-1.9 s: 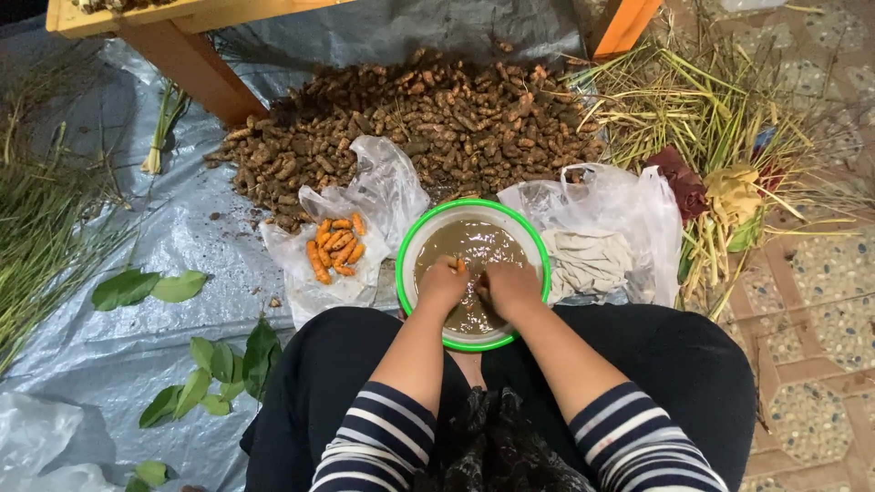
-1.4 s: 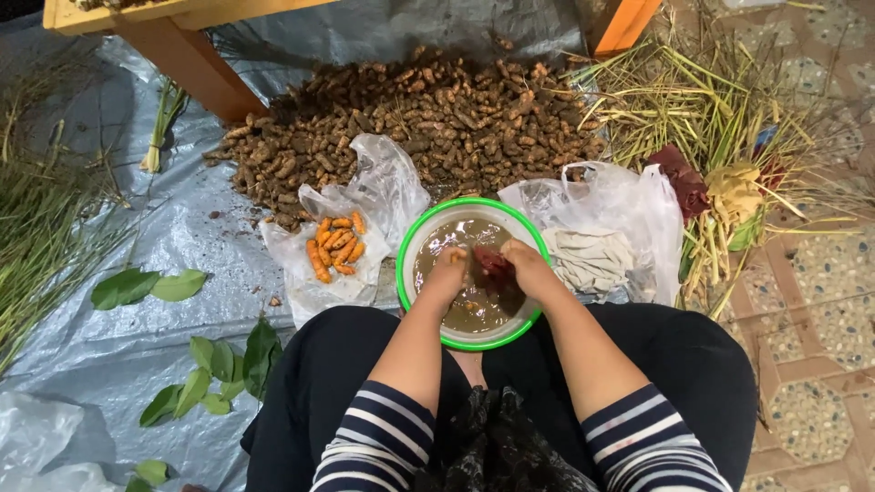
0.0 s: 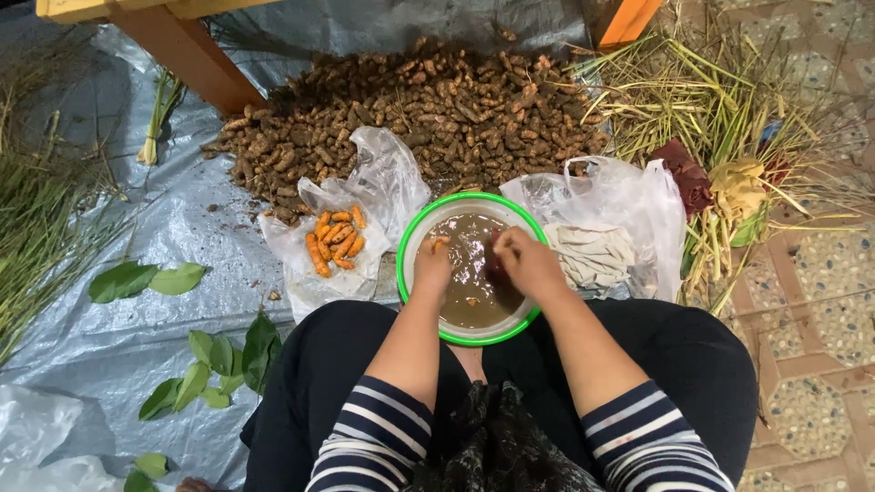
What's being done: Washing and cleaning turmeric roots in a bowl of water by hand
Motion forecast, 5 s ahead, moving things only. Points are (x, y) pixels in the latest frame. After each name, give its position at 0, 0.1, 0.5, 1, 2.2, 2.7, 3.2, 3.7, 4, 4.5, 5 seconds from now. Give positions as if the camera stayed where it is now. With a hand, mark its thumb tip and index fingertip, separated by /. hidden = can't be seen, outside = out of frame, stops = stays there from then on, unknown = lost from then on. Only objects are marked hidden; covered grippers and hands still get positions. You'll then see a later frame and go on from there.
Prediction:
dark red scrubbing cloth: (495, 254) (492, 259) (496, 278) (489, 277) (499, 257) (498, 266) (497, 257) (493, 249) (494, 257) (495, 257) (499, 247)
single orange turmeric root: (439, 243) (440, 247) (461, 261) (463, 247) (486, 257) (477, 247) (466, 242) (491, 263) (467, 246) (458, 239) (474, 248)
left hand: (444, 250)/(448, 243) (450, 256)/(452, 244) (465, 262)/(462, 257) (467, 259)/(462, 241) (483, 275)/(489, 256) (483, 263)/(479, 239) (474, 255)/(466, 231) (494, 279)/(494, 259) (473, 252)/(461, 242) (455, 242)/(460, 234) (475, 253)/(475, 236)
right hand: (499, 252)/(498, 249) (494, 277)/(486, 253) (498, 262)/(498, 264) (499, 275)/(497, 272) (504, 234)/(491, 232) (502, 247)/(493, 238) (493, 246)/(496, 239) (493, 245)/(497, 242) (491, 259)/(497, 250) (487, 248)/(489, 236) (496, 241)/(497, 231)

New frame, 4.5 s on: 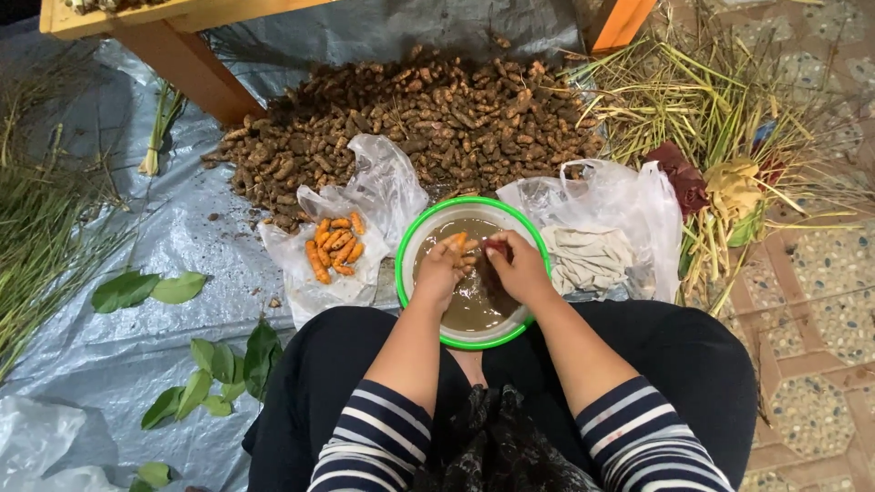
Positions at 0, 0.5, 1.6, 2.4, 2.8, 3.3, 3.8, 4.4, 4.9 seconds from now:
dark red scrubbing cloth: (495, 260) (499, 249) (493, 255) (506, 251) (505, 251) (503, 252) (507, 252) (492, 260) (488, 281)
single orange turmeric root: (458, 242) (474, 251) (468, 244) (467, 247) (472, 250) (478, 255) (492, 259) (474, 250) (464, 245)
left hand: (455, 245)/(460, 237) (475, 256)/(475, 239) (478, 259)/(470, 236) (475, 259)/(474, 234) (486, 275)/(495, 262) (476, 262)/(477, 243) (490, 273)/(493, 253) (486, 262)/(475, 247) (465, 245)/(469, 271)
right hand: (487, 251)/(489, 239) (496, 243)/(497, 234) (493, 251)/(491, 244) (512, 237)/(508, 233) (477, 260)/(473, 259) (508, 236)/(508, 231) (510, 236)/(512, 233) (490, 248)/(483, 245) (501, 246)/(494, 267)

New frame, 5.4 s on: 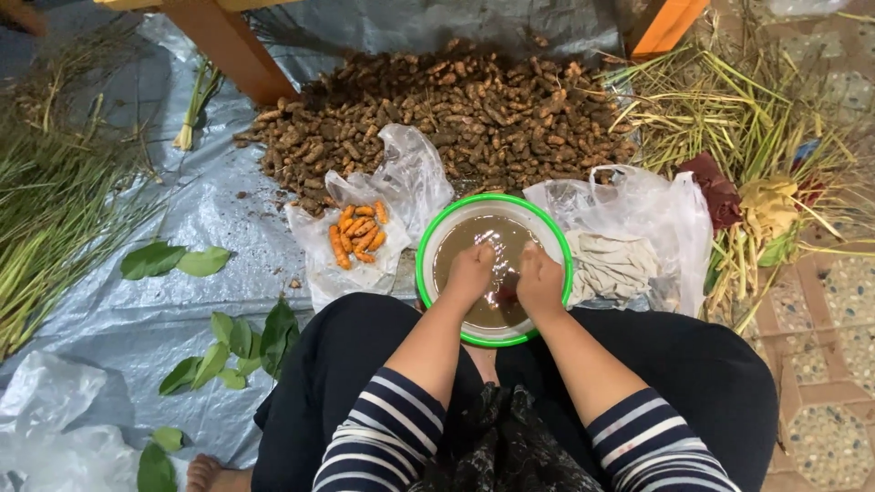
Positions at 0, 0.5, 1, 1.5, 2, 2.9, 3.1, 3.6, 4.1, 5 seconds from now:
dark red scrubbing cloth: (510, 287) (510, 274) (525, 256) (543, 268) (522, 271) (518, 276) (518, 273) (529, 272) stops
single orange turmeric root: (440, 227) (394, 211) (403, 197) stops
left hand: (487, 251)/(489, 271) (401, 214)/(408, 210) (469, 258)/(480, 248) (475, 264)/(476, 259) (479, 264)/(478, 245) (472, 258)/(474, 253) (470, 259)/(474, 244) (474, 267)/(476, 251) (492, 295)/(487, 281) (477, 282)/(479, 276)
right hand: (532, 245)/(525, 278) (515, 248)/(514, 252) (528, 247)/(532, 235) (548, 271)/(549, 251) (510, 296)/(501, 289) (512, 303)/(506, 296) (504, 309)/(503, 293) (511, 306)/(506, 290) (519, 296)/(512, 293) (520, 295)/(513, 293)

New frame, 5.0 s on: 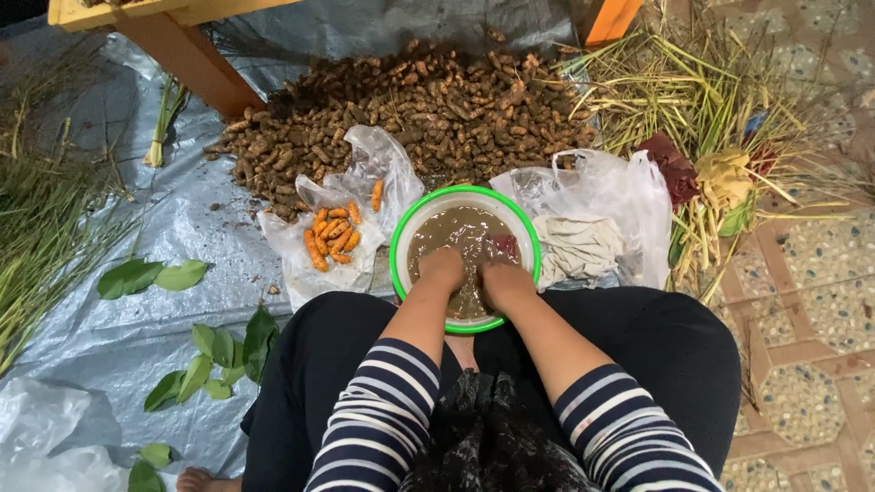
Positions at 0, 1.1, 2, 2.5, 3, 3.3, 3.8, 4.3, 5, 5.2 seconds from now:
dark red scrubbing cloth: (502, 250) (504, 245) (488, 266) (501, 248) (505, 255) (504, 254) (494, 257) (496, 244) (500, 257) (486, 249)
knobbly turmeric root cluster: hidden hidden hidden hidden hidden (487, 237) (474, 248) (460, 260) (469, 249) (455, 239)
left hand: (455, 271)/(457, 266) (476, 254)/(470, 231) (464, 242)/(469, 244) (454, 221)/(459, 217) (494, 246)/(485, 238) (496, 249)/(489, 240) (458, 249)/(450, 253) (460, 249)/(459, 243) (482, 256)/(475, 241) (460, 242)/(456, 229)
right hand: (494, 278)/(489, 278) (488, 283)/(484, 283) (479, 293)/(482, 282) (488, 288)/(489, 281) (497, 286)/(494, 286) (495, 287)/(492, 292) (496, 274)/(493, 277) (483, 241)/(492, 229) (501, 233)/(499, 232) (477, 255)/(482, 240)

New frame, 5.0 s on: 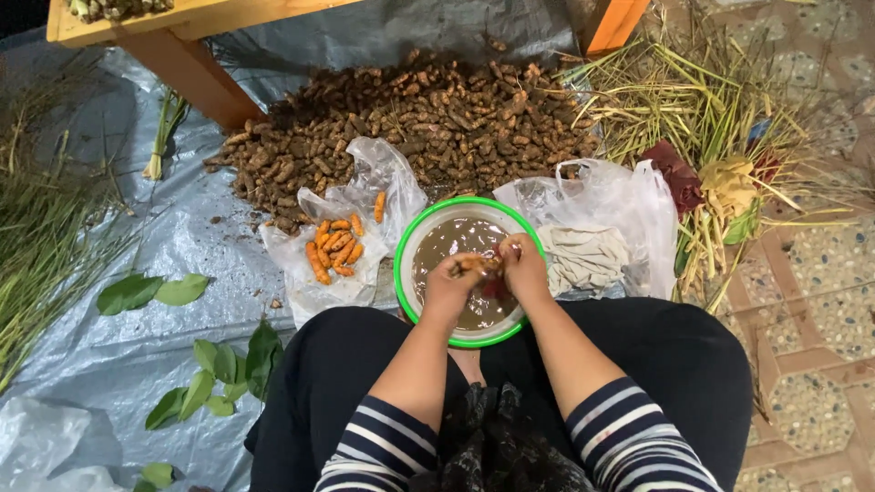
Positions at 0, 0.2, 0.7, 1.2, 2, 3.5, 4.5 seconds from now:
dark red scrubbing cloth: (503, 272) (489, 264) (492, 257) (496, 257) (488, 262) hidden (495, 246)
knobbly turmeric root cluster: (472, 265) (457, 255) (464, 253) (479, 257) (470, 253) (468, 258) (462, 258)
left hand: (485, 272)/(477, 257) (463, 258)/(458, 245) (472, 260)/(461, 247) (486, 266)/(486, 255) (469, 255)/(477, 248) (463, 249)/(471, 240) (466, 256)/(454, 251)
right hand: (504, 248)/(501, 246) (480, 270)/(484, 255) (499, 240)/(497, 239) (510, 236)/(502, 233) (486, 255)/(480, 265) (475, 289)/(476, 287) (501, 235)/(496, 230)

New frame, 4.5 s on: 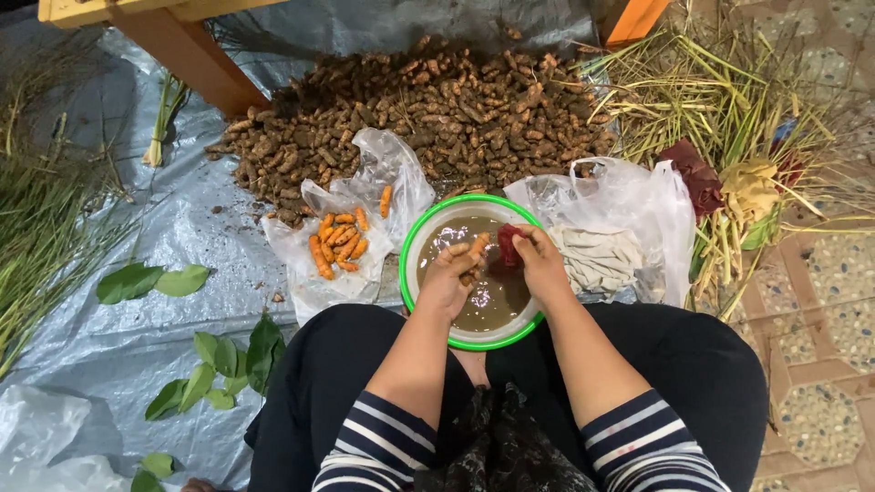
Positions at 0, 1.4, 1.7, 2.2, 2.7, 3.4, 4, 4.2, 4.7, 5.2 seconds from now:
dark red scrubbing cloth: (509, 247) (504, 281) (495, 270) (478, 251) (478, 256) (485, 253) (490, 250) (478, 248) (494, 251) (498, 272)
knobbly turmeric root cluster: (473, 258) (495, 266) (482, 256) (470, 257) (464, 258) (477, 261) (482, 272) (475, 276) (482, 267) (461, 258)
left hand: (478, 256)/(465, 250) (486, 258)/(497, 251) (484, 255)/(476, 230) (473, 255)/(478, 252) (467, 260)/(473, 253) (472, 248)/(473, 230) (476, 258)/(484, 248) (471, 262)/(477, 248) (477, 260)/(486, 246) (458, 244)/(461, 234)
right hand: (516, 236)/(510, 230) (514, 242)/(515, 244) (486, 277)/(490, 271) (481, 257)/(478, 258) (487, 267)/(482, 266) (487, 286)/(491, 283) (490, 256)/(492, 250) (479, 262)/(479, 264) (508, 238)/(507, 234) (495, 281)/(498, 271)

